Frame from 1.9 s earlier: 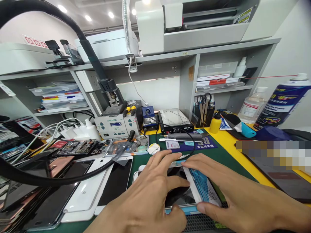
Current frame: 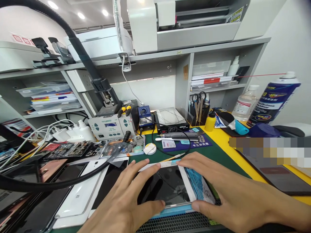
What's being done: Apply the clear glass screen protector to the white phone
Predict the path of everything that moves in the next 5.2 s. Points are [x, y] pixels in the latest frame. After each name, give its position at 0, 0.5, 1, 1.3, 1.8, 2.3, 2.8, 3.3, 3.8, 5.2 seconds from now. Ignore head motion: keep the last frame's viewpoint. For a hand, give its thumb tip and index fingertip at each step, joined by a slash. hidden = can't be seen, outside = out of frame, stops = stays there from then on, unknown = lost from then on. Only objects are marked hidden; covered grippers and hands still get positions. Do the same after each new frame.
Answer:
white phone: [161, 186] [161, 186] [169, 185] [161, 186] [161, 186] [166, 186] [160, 186] [169, 185] [160, 186] [160, 187]
left hand: [148, 202]/[165, 206] [165, 202]/[178, 201] outside/[191, 196] [158, 210]/[176, 184] [158, 204]/[178, 196] [169, 215]/[191, 192] [145, 212]/[175, 194] [173, 214]/[193, 195] [152, 218]/[180, 194] [158, 209]/[183, 188]
right hand: [198, 205]/[174, 166] [198, 206]/[175, 166] [198, 205]/[176, 167] [198, 206]/[175, 168] [199, 207]/[175, 169] [198, 206]/[176, 169] [198, 207]/[175, 168] [198, 206]/[176, 169] [199, 208]/[176, 171] [199, 210]/[177, 172]

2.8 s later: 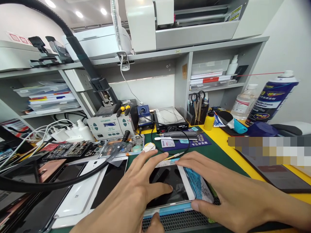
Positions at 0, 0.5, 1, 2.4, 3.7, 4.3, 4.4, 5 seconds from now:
white phone: [159, 185] [168, 184] [159, 185] [159, 186] [165, 184] [161, 186] [160, 185] [163, 183]
left hand: [144, 211]/[174, 193] [171, 212]/[192, 194] [151, 217]/[179, 192] [157, 208]/[182, 187] [167, 208]/[188, 195] [158, 202]/[182, 187] [161, 205]/[185, 191] [169, 204]/[192, 189]
right hand: [197, 205]/[174, 167] [197, 205]/[175, 168] [198, 206]/[175, 170] [198, 208]/[176, 171] [197, 204]/[175, 170] [198, 205]/[175, 169] [198, 205]/[175, 170] [211, 187]/[186, 153]

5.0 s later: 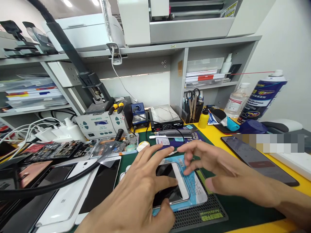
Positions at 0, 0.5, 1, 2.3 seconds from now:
left hand: [162, 206]/[186, 188] [159, 204]/[181, 188] [156, 203]/[183, 186] [164, 206]/[184, 193]
right hand: [205, 186]/[180, 152] [207, 175]/[186, 157] [209, 163]/[187, 154] [204, 163]/[188, 158]

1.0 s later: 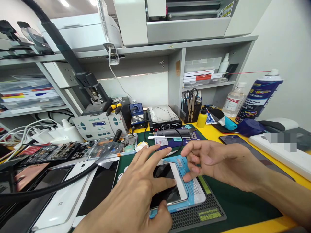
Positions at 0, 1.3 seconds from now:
left hand: [154, 204]/[181, 186] [163, 206]/[182, 194]

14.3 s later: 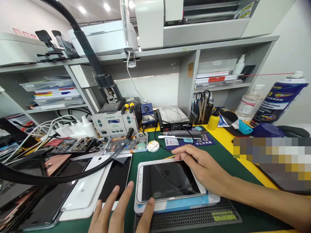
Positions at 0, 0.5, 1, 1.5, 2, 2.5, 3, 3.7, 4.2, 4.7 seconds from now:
white phone: [169, 180] [170, 180] [171, 179] [171, 178] [171, 177] [170, 177] [181, 178] [175, 179] [172, 179] [165, 177]
right hand: [181, 152]/[172, 155] [180, 151]/[172, 155] [180, 151]/[172, 156] [179, 151]/[171, 155] [181, 151]/[172, 155] [182, 150]/[172, 153] [188, 140]/[179, 143] [190, 138]/[180, 144] [190, 139]/[181, 146] [191, 137]/[178, 144]

